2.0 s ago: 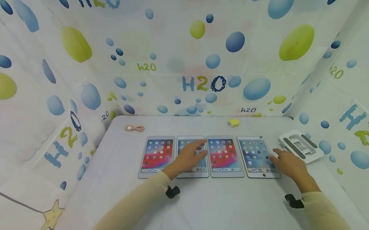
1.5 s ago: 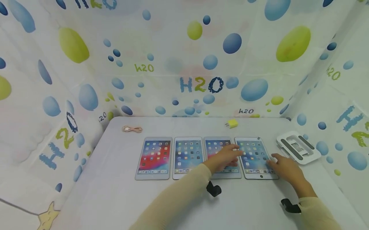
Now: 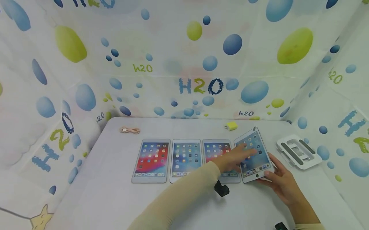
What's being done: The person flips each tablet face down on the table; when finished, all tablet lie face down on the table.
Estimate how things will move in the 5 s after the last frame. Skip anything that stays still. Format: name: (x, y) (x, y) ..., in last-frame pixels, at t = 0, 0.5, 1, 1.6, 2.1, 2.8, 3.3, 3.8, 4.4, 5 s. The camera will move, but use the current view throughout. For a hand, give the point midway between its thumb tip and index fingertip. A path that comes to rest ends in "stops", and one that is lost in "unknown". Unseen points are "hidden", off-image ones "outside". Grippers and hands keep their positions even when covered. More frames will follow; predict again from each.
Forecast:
left hand: (247, 147) (250, 150) (247, 147) (239, 144) (241, 155) (239, 164) (237, 162) (198, 141) (203, 142) (211, 149)
right hand: (262, 161) (255, 161) (253, 158) (254, 162) (261, 170) (262, 175) (261, 175) (251, 174) (241, 170) (240, 172)

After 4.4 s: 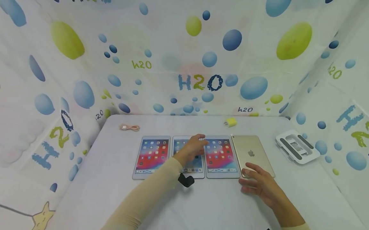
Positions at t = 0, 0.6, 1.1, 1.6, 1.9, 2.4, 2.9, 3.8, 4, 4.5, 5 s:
gold tablet with red screen: (221, 156) (220, 157) (221, 157) (221, 156) (221, 153) (216, 150) (217, 146) (221, 146) (221, 151) (221, 154) (221, 156)
left hand: (203, 139) (211, 146) (213, 149) (214, 150) (217, 149) (217, 144) (216, 141) (208, 145) (206, 150) (204, 157) (207, 158)
right hand: (241, 166) (240, 168) (238, 169) (237, 168) (231, 164) (221, 159) (215, 157) (226, 159) (227, 161) (229, 164) (230, 167)

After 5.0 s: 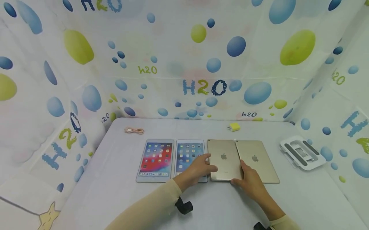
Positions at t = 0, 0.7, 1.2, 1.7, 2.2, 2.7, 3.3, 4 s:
gold tablet with blue screen: (191, 160) (191, 160) (191, 160) (190, 161) (193, 155) (192, 153) (188, 150) (191, 149)
left hand: (210, 162) (193, 154) (175, 156) (176, 156) (180, 151) (184, 148) (185, 145) (175, 143)
right hand: (233, 171) (227, 164) (204, 151) (201, 151) (199, 152) (194, 155) (182, 158) (190, 160)

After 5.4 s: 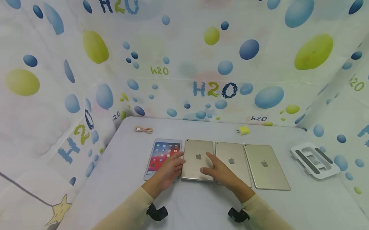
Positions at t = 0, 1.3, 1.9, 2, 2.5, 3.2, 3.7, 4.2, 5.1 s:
gold tablet with red screen: (164, 160) (164, 160) (164, 161) (163, 161) (164, 161) (164, 157) (161, 153) stops
left hand: (180, 157) (143, 156) (146, 159) (147, 159) (148, 159) (149, 160) (154, 157) (158, 152) (146, 148)
right hand: (199, 161) (186, 161) (174, 162) (173, 162) (174, 160) (173, 157) (165, 149) (158, 150) (161, 161)

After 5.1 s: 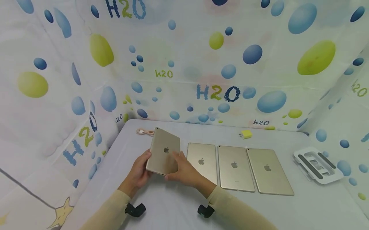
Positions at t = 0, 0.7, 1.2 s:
gold tablet with red screen: (165, 153) (167, 159) (168, 160)
left hand: (150, 150) (148, 161) (149, 163)
right hand: (164, 163) (169, 167) (170, 167)

